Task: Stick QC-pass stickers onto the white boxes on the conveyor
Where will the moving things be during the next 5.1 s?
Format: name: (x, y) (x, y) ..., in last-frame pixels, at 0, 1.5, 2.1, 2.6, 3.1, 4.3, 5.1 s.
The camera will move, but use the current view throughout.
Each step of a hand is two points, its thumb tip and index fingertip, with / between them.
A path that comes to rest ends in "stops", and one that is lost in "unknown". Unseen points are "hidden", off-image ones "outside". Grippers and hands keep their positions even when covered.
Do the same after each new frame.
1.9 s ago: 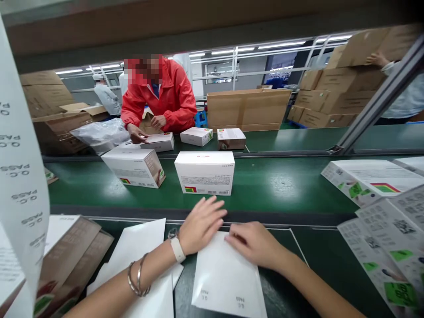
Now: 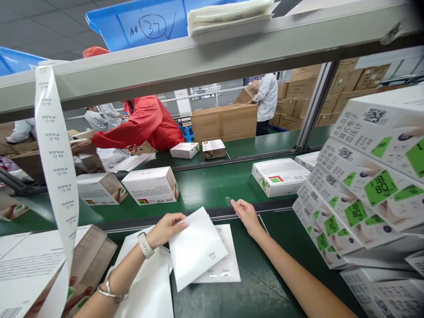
nearly empty QC sticker sheet: (196, 248) (189, 244) (194, 238) (194, 238) (194, 238) (194, 238) (200, 251)
white product box: (282, 176) (282, 176) (241, 174) (230, 175) (219, 179) (173, 187) (152, 182)
clear round QC sticker: (229, 201) (250, 187) (247, 181) (233, 184) hidden hidden hidden
clear round QC sticker: (213, 255) hidden hidden hidden hidden hidden (195, 277)
left hand: (190, 224)/(191, 228) (191, 218)/(195, 209) (231, 195)/(237, 185) (225, 199)/(234, 186) (219, 197)/(229, 189) (175, 202)/(174, 189) (199, 246)/(208, 234)
right hand: (233, 202)/(240, 212) (250, 189)/(259, 194) (249, 183)/(258, 183) (236, 187)/(243, 184) (234, 173)/(240, 176) (210, 226)/(207, 222) (198, 275)/(204, 269)

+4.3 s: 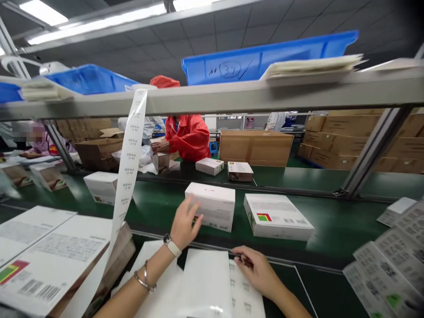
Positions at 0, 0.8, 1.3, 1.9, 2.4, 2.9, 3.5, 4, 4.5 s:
nearly empty QC sticker sheet: (207, 283) (216, 286) (207, 261) (207, 261) (207, 261) (207, 261) (199, 281) (207, 273) (170, 241)
white product box: (211, 206) (191, 195) stops
white product box: (277, 216) (277, 216) (277, 216) (238, 203) (226, 202) (228, 197) (208, 210) stops
clear round QC sticker: hidden outside (251, 220) hidden hidden hidden hidden hidden hidden
left hand: (203, 221)/(205, 206) (222, 281)/(233, 269) (234, 228)/(243, 218) (229, 222)/(240, 214) (205, 204)/(209, 205) (209, 202)/(200, 184) (207, 280)/(209, 253) (209, 273)/(211, 242) (172, 230)/(181, 215)
right hand: (239, 261)/(234, 254) outside/(226, 315) (255, 216)/(261, 216) (250, 202)/(255, 204) (240, 200)/(239, 207) (245, 204)/(246, 197) (230, 262)/(230, 269) (231, 261)/(233, 271) (237, 256)/(236, 262)

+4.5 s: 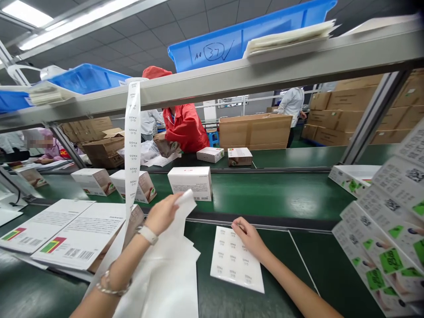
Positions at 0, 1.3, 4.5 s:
white product box: (354, 178) (354, 178) (271, 182)
left hand: (177, 207)/(184, 196) (226, 256)/(227, 230) (274, 174)/(265, 169)
right hand: (234, 224)/(234, 230) (230, 236)/(233, 237) unknown

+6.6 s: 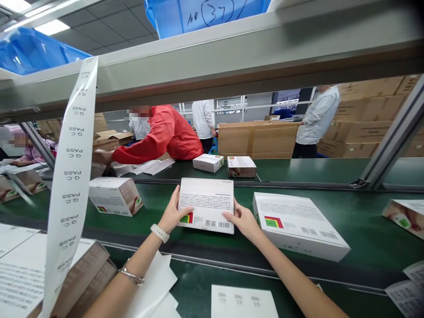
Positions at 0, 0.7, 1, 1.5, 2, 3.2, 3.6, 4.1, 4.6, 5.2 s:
white product box: (207, 205) (123, 210) stops
white product box: (298, 225) (298, 225) (298, 225) (298, 225) (232, 217) (217, 206) (131, 200) stops
white product box: (405, 216) (405, 216) (405, 216) (405, 216) (405, 216) (405, 216) (405, 216) (405, 216) (405, 216) (307, 216)
clear round QC sticker: hidden (222, 301) (223, 302) (240, 230) (238, 224) hidden hidden hidden hidden hidden
clear round QC sticker: hidden hidden hidden hidden hidden hidden (238, 304) (242, 304) (258, 289) (294, 225)
left hand: (193, 205)/(180, 185) outside/(227, 285) outside/(225, 283) (225, 273)/(223, 240) (226, 246)/(233, 228) (199, 204)/(188, 181) (231, 291)/(230, 252) unknown
right hand: (226, 214)/(227, 199) (237, 287)/(243, 290) (231, 291)/(237, 292) (249, 228)/(259, 233) (247, 220)/(255, 223) (239, 215)/(242, 199) (251, 276)/(253, 278) (250, 295)/(256, 295) (266, 291)/(278, 283) (297, 228)/(308, 231)

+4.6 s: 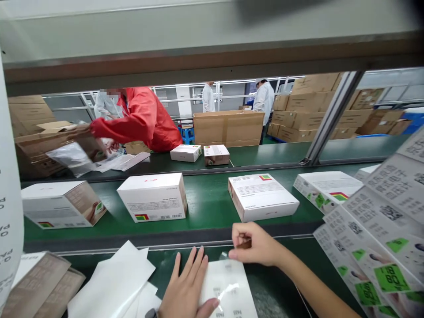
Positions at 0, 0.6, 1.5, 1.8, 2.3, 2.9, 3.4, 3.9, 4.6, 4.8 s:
white product box: (262, 196) (250, 193) (229, 195) (222, 196) (204, 198) (193, 199) (189, 197) (163, 198) (155, 201) (153, 202)
clear round QC sticker: (224, 255) (255, 199) (238, 199) hidden hidden hidden hidden hidden (193, 176) (177, 191)
small metal hand tool: hidden hidden hidden hidden hidden (212, 203) (219, 183) (227, 161) (200, 180) (193, 185)
left hand: (214, 295)/(213, 255) (238, 219)/(243, 201) (224, 220)/(234, 205) (215, 218)/(223, 201) (200, 219)/(205, 204) (188, 213)/(191, 202) (191, 196)/(185, 178) (167, 205)/(156, 208) unknown
right hand: (231, 256)/(241, 248) (258, 202)/(266, 202) (243, 200)/(251, 200) (244, 190)/(251, 194) (214, 217)/(210, 211) (200, 202)/(201, 208) (209, 180)/(210, 181) (221, 160)/(219, 162) (199, 174)/(201, 178) (183, 188)/(187, 190)

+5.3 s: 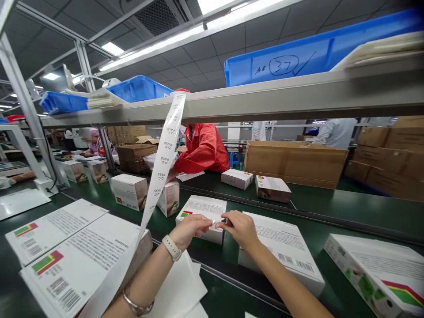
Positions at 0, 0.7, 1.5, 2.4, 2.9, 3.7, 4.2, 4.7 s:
white product box: (201, 216) (187, 212) (247, 222) (280, 225) (259, 220) (235, 215) (226, 216) (226, 216)
clear round QC sticker: (214, 224) (191, 223) hidden (273, 239) (255, 235) hidden hidden hidden
small metal hand tool: (227, 222) (201, 219) (267, 227) (287, 251) (267, 241) hidden hidden outside
left hand: (213, 220)/(211, 228) (184, 211)/(182, 214) (222, 212)/(208, 207) (271, 235)/(268, 238) (255, 231)/(253, 234) (236, 229)/(236, 219) (245, 288)/(249, 263) outside
right hand: (219, 223)/(222, 220) (195, 227)/(200, 221) (260, 226)/(267, 239) (282, 249)/(279, 238) (264, 240)/(263, 240) (238, 233)/(241, 235) (274, 282)/(279, 298) outside

